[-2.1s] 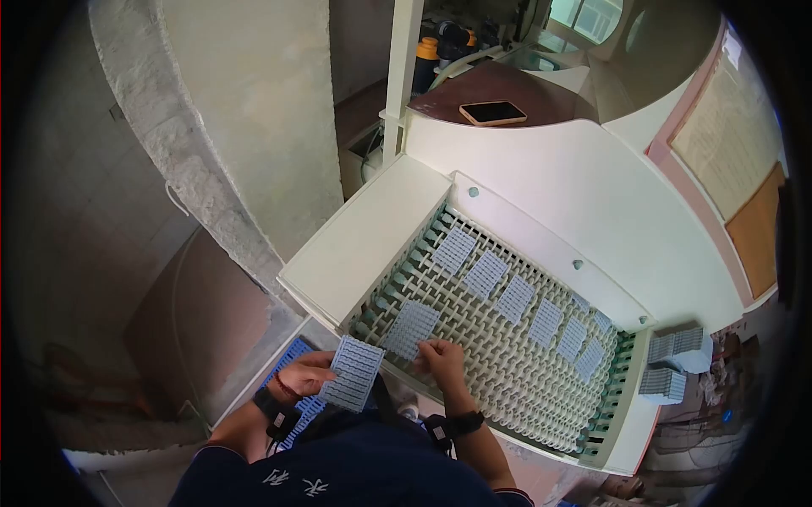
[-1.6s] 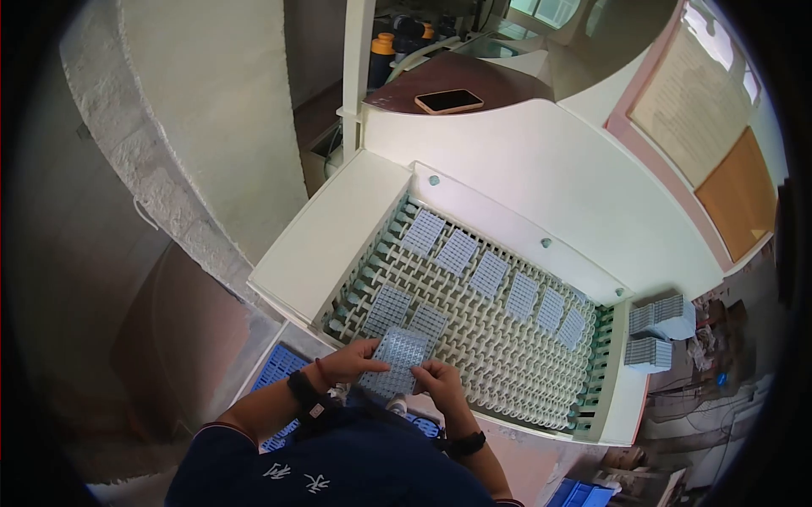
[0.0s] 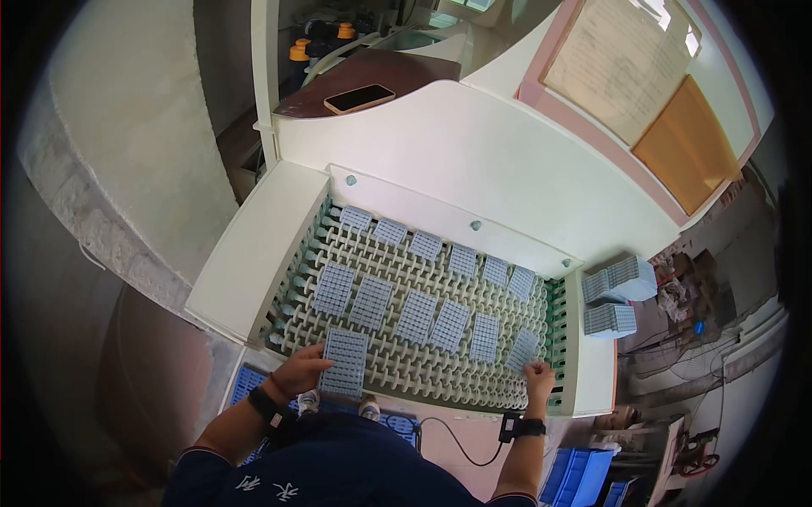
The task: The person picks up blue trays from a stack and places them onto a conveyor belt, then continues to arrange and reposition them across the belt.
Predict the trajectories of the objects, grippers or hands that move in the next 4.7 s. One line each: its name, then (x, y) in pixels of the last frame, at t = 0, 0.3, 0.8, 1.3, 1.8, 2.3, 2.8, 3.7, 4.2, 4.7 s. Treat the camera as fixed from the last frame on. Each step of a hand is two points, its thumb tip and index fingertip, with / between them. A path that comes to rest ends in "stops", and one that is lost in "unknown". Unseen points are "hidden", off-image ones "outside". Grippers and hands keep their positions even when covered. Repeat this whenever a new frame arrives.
stack of blue trays: (344, 361) (348, 365) (282, 375) (299, 377) (329, 365) (339, 373) (375, 364) (340, 370) (334, 363) hidden
blue grid tray: (521, 350) (510, 333) stops
blue grid tray: hidden hidden (345, 347) (348, 269) stops
blue grid tray: hidden hidden hidden (337, 353) (356, 319) stops
blue grid tray: hidden hidden hidden hidden (391, 356) (393, 322) stops
blue grid tray: hidden hidden hidden hidden hidden (478, 361) (508, 286) stops
blue grid tray: hidden hidden hidden hidden hidden hidden (440, 362) (523, 328) stops
left hand: (331, 363)/(346, 350) (339, 368)/(349, 354) (267, 375)/(286, 360) (288, 379)/(303, 364) (329, 366)/(337, 353) (328, 373)/(344, 359) (369, 367)/(378, 353) (329, 369)/(344, 362) (317, 359)/(323, 348) (323, 355)/(323, 331)
right hand: (527, 365)/(528, 367) (434, 360)/(439, 355) (360, 352)/(357, 358) (379, 358)/(382, 358) (419, 359)/(422, 365) (492, 363)/(495, 365) (456, 372)/(453, 374) (369, 379)/(372, 386) (349, 375)/(352, 382) (423, 372)/(428, 383)

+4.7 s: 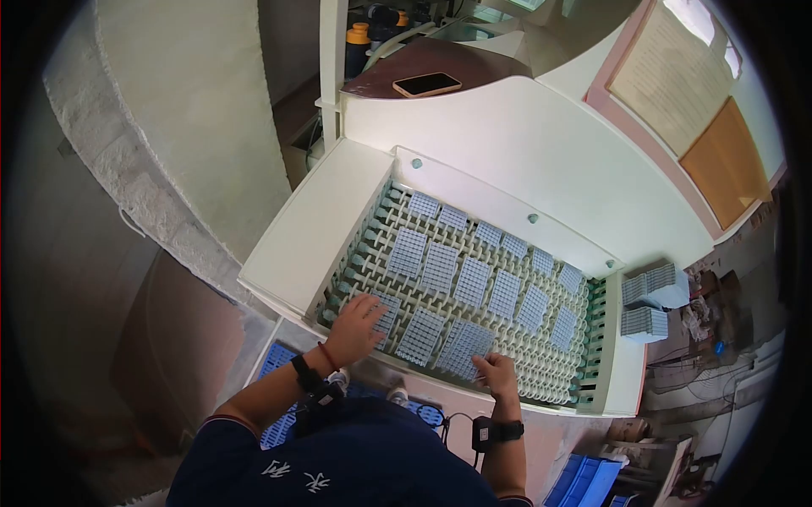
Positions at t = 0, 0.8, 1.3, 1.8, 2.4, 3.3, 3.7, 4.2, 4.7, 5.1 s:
stack of blue trays: hidden (659, 322) (662, 324) (646, 339) (479, 342) (441, 333) (419, 339) (339, 352) (353, 349) (380, 340)
blue grid tray: (382, 319) (418, 238) stops
blue grid tray: (464, 349) (490, 266) stops
blue grid tray: hidden hidden hidden hidden hidden (583, 329) (578, 313) stops
blue grid tray: hidden hidden hidden hidden hidden hidden hidden (393, 323) (409, 238) (409, 238)
blue grid tray: hidden hidden hidden hidden hidden hidden hidden hidden (410, 324) (441, 252)
left hand: (380, 334)/(384, 310) (411, 348)/(419, 329) (409, 351)/(412, 331) (436, 347)/(438, 331) (453, 346)/(463, 334) (424, 341)/(429, 320) (410, 348)/(415, 328) (324, 355)/(344, 341) (343, 353)/(355, 339) (381, 343)/(390, 332)
right hand: (475, 357)/(478, 369) (586, 364)/(593, 365) (648, 334)/(657, 338) (639, 356)/(633, 356) (484, 359)/(486, 357) (575, 344)/(580, 346) (457, 345)/(458, 343) (418, 328)/(413, 335) (441, 337)/(444, 340) (455, 340)/(452, 349)

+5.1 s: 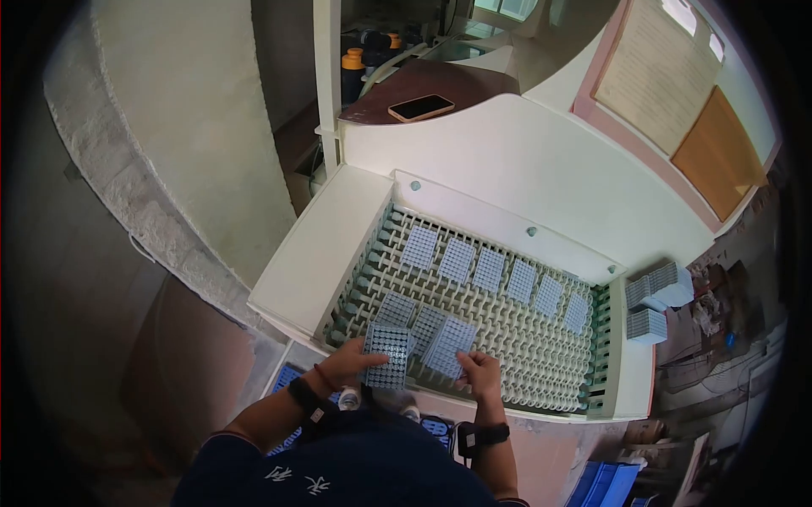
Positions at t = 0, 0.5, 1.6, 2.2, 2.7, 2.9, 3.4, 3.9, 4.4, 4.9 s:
stack of blue trays: (386, 356) (379, 357) (388, 363) (352, 374) (360, 359) (359, 360) (372, 360) (388, 361) (454, 362) (426, 369)
blue grid tray: (449, 346) (485, 281) stops
blue grid tray: hidden (525, 355) (553, 294) stops
blue grid tray: hidden hidden hidden (385, 335) (399, 306) stops
blue grid tray: hidden hidden hidden hidden (407, 350) (426, 349) (425, 335) (444, 311) stops
blue grid tray: hidden hidden hidden hidden hidden hidden (468, 343) (478, 325) stops
blue grid tray: hidden hidden hidden hidden hidden hidden hidden (504, 351) (512, 333) (512, 333)
blue grid tray: hidden hidden hidden hidden hidden hidden hidden hidden (537, 349) (553, 330)
left hand: (387, 360)/(396, 349) (378, 359)/(386, 348) (388, 365)/(396, 355) (337, 377)/(352, 362) (357, 363)/(365, 351) (356, 363)/(364, 350) (368, 363)/(377, 351) (384, 364)/(392, 351) (458, 368)/(462, 355) (413, 374)/(427, 360)
right hand: (459, 355)/(458, 363) (532, 361)/(534, 366) (403, 376)/(407, 379) (398, 354)/(396, 360) (422, 356)/(421, 365) (448, 352)/(447, 366) (423, 361)/(444, 311) (498, 378)/(514, 328) (530, 358)/(524, 364) (579, 365)/(581, 369)

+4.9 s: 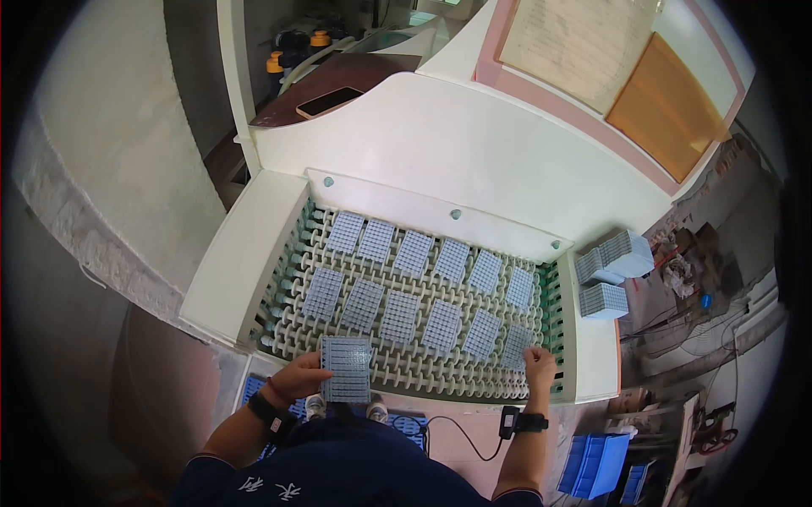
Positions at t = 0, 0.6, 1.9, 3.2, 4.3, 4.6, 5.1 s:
stack of blue trays: (345, 369) (292, 366) (343, 366) (336, 362) (292, 353) (288, 350) (301, 359)
blue grid tray: (516, 347) (506, 276) stops
blue grid tray: hidden (361, 358) (328, 261) stops
blue grid tray: hidden hidden (395, 358) (416, 253) stops
blue grid tray: hidden hidden hidden (522, 354) (505, 327) stops
blue grid tray: hidden hidden hidden hidden (321, 353) (383, 289) (383, 289)
blue grid tray: hidden hidden hidden hidden hidden (356, 354) (386, 344)
left hand: (331, 374)/(347, 359) (292, 372)/(299, 355) (342, 376)/(352, 361) (315, 365)/(336, 352) (287, 360)/(298, 346) (281, 357)/(290, 342) (295, 361)/(303, 350)
right hand: (527, 350)/(531, 353) (369, 362)/(372, 369) (403, 367)/(401, 371) (535, 370)/(533, 372) (340, 368)/(344, 375) (387, 367)/(389, 373) (458, 371)/(460, 376)

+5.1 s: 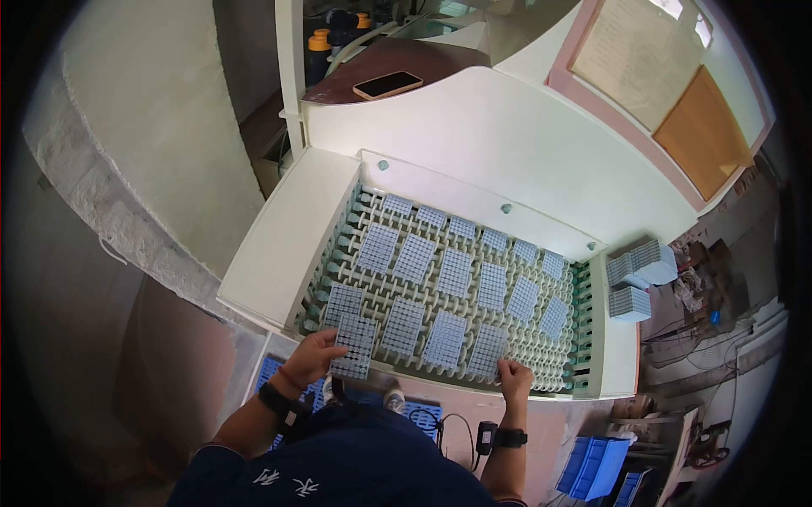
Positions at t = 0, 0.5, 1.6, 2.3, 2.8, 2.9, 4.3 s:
stack of blue trays: hidden hidden (643, 303) (642, 305) (634, 340) (630, 349) (319, 369)
blue grid tray: (445, 340) (445, 340) (464, 308) (464, 289) (474, 282) (474, 282) hidden
blue grid tray: (487, 351) (504, 312) (504, 312) (504, 312) (504, 312) (504, 312) hidden
blue grid tray: hidden (483, 360) (594, 322) (594, 322) (594, 322) (594, 322) hidden
blue grid tray: hidden hidden hidden hidden (600, 322) (592, 326) (565, 310)
left hand: (347, 348)/(355, 337) (444, 367)/(452, 353) (450, 339)/(475, 294) (454, 310)/(471, 288) (556, 347)/(568, 337) (552, 358)/(562, 348) (306, 374)/(325, 356)
right hand: (500, 361)/(500, 366) (483, 361)/(479, 363) (628, 320)/(638, 324) (638, 316)/(632, 320) (631, 363)/(628, 358) (626, 372)/(623, 366) (391, 343)/(391, 351)

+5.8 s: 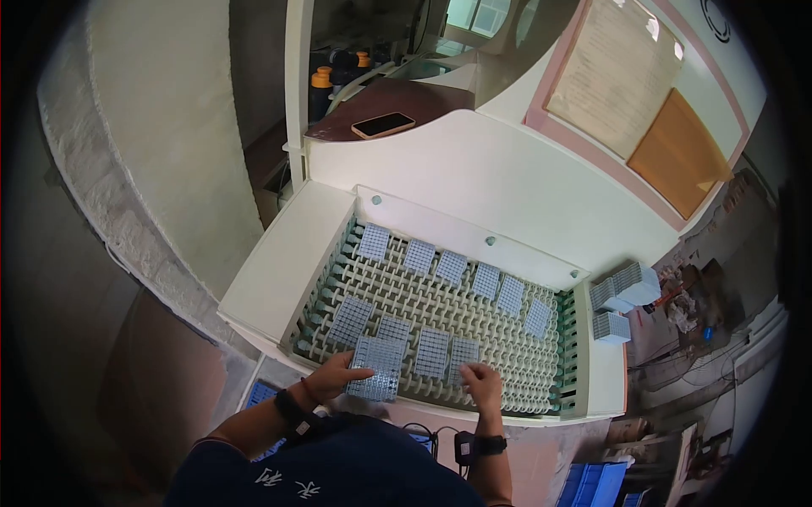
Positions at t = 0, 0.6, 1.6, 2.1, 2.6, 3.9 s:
stack of blue trays: (376, 368) (392, 367) (391, 363) (389, 360) (367, 364) (315, 367)
blue grid tray: (464, 360) (493, 334) stops
blue grid tray: hidden (494, 356) (496, 339) (498, 319) stops
blue grid tray: hidden hidden (412, 360) (426, 352) (529, 336) (520, 312)
left hand: (371, 373)/(379, 362) (383, 373)/(396, 360) (382, 369)/(391, 357) (386, 367)/(395, 354) (355, 373)/(369, 354) (316, 375)/(324, 361)
right hand: (462, 368)/(463, 369) (497, 366)/(505, 367) (494, 360)/(504, 344) (436, 370)/(433, 372) (517, 347)/(526, 345) (418, 352)/(416, 361)

